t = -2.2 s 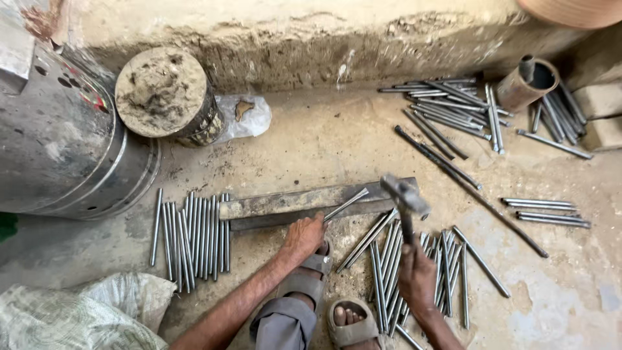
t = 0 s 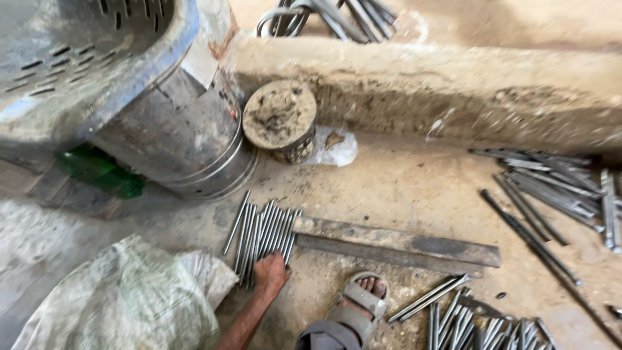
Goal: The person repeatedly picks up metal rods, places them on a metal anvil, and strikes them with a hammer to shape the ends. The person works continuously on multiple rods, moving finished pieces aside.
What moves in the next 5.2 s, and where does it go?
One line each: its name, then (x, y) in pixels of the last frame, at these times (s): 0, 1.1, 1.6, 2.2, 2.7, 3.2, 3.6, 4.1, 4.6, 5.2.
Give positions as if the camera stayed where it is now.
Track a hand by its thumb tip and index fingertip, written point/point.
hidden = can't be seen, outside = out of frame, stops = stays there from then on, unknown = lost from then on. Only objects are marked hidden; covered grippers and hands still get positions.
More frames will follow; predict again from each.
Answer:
hammer with dark handle: (480, 332) (480, 332) (432, 284) (439, 288) (469, 277) (481, 291) (475, 299) (466, 298) (458, 288) (540, 311)
short steel rod: (290, 243) (302, 260) (378, 269) (367, 302) (389, 298) (401, 279) (400, 270) (411, 260) (405, 261) (410, 259)
left hand: (293, 268)/(279, 254) (311, 278)/(311, 272) (410, 297)/(398, 287) (408, 324)/(398, 310) (346, 269)/(362, 283) (368, 292)/(367, 288) (373, 277)/(371, 267) (381, 271)/(376, 262) (380, 267)/(374, 263) (381, 265)/(376, 261)

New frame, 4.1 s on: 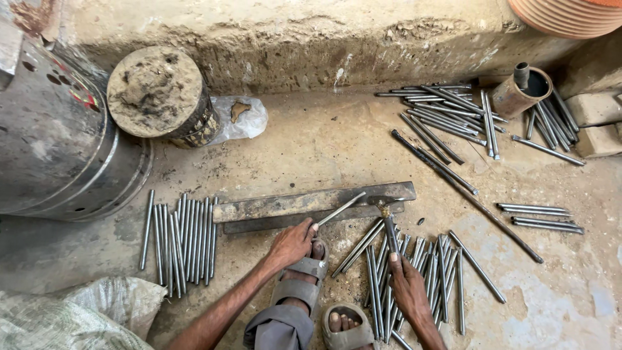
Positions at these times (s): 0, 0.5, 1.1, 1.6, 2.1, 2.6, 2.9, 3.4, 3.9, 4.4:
hammer with dark handle: (390, 229) (382, 223) (443, 223) (453, 222) (440, 205) (389, 218) (411, 202) (398, 202) (397, 210) (385, 209)
right hand: (395, 259)/(387, 266) (389, 248)/(394, 249) (411, 234)/(412, 219) (423, 239)/(426, 227) (432, 232)/(421, 237) (397, 242)/(402, 243) (421, 240)/(417, 250) (405, 231)/(404, 240) (401, 231)/(406, 236) (396, 236)/(399, 237)

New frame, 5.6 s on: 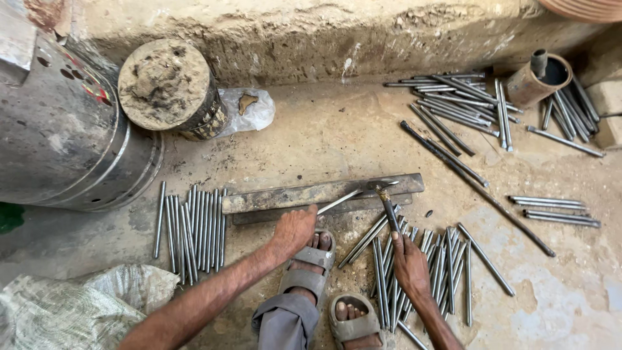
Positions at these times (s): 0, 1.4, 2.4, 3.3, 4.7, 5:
short steel rod: (335, 203) (330, 202) (333, 212) (342, 201) (325, 241) (332, 243)
left hand: (310, 217)/(308, 216) (305, 212)/(303, 204) (314, 235)/(309, 224) (316, 220)/(315, 215) (320, 252)/(321, 247) (326, 253)/(322, 249)
right hand: (396, 236)/(395, 248) (400, 227)/(405, 232) (403, 233)/(400, 249) (408, 231)/(408, 235) (405, 238)/(413, 240) (401, 236)/(397, 248)

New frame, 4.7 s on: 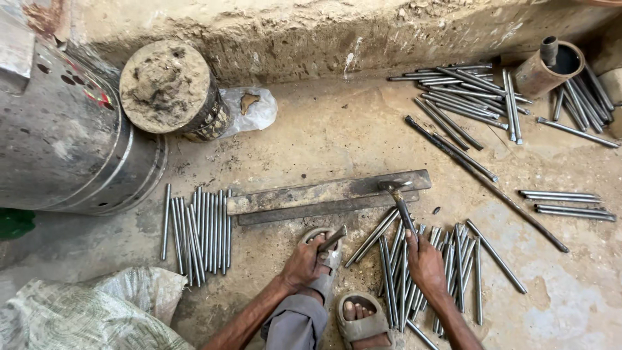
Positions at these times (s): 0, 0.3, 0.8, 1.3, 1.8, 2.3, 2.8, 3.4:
hammer with dark handle: (403, 213) (402, 211) (404, 209) (396, 208) (411, 197) (399, 208) (411, 234) (413, 212)
short steel rod: (331, 239) (338, 242) (348, 198) (348, 197) (349, 197) (350, 198) (354, 209) (350, 202)
left hand: (327, 251)/(328, 245) (333, 251)/(329, 247) (322, 215)/(319, 213) (322, 213)/(320, 207) (322, 216)/(320, 210) (323, 220)/(321, 210) (344, 227)/(336, 214) (337, 215)/(335, 225)
right hand: (413, 234)/(421, 236) (409, 233)/(405, 244) (411, 231)/(403, 248) (411, 232)/(413, 237) (421, 225)/(415, 235) (412, 238)/(408, 240) (420, 263)/(411, 273) (423, 244)/(413, 256)

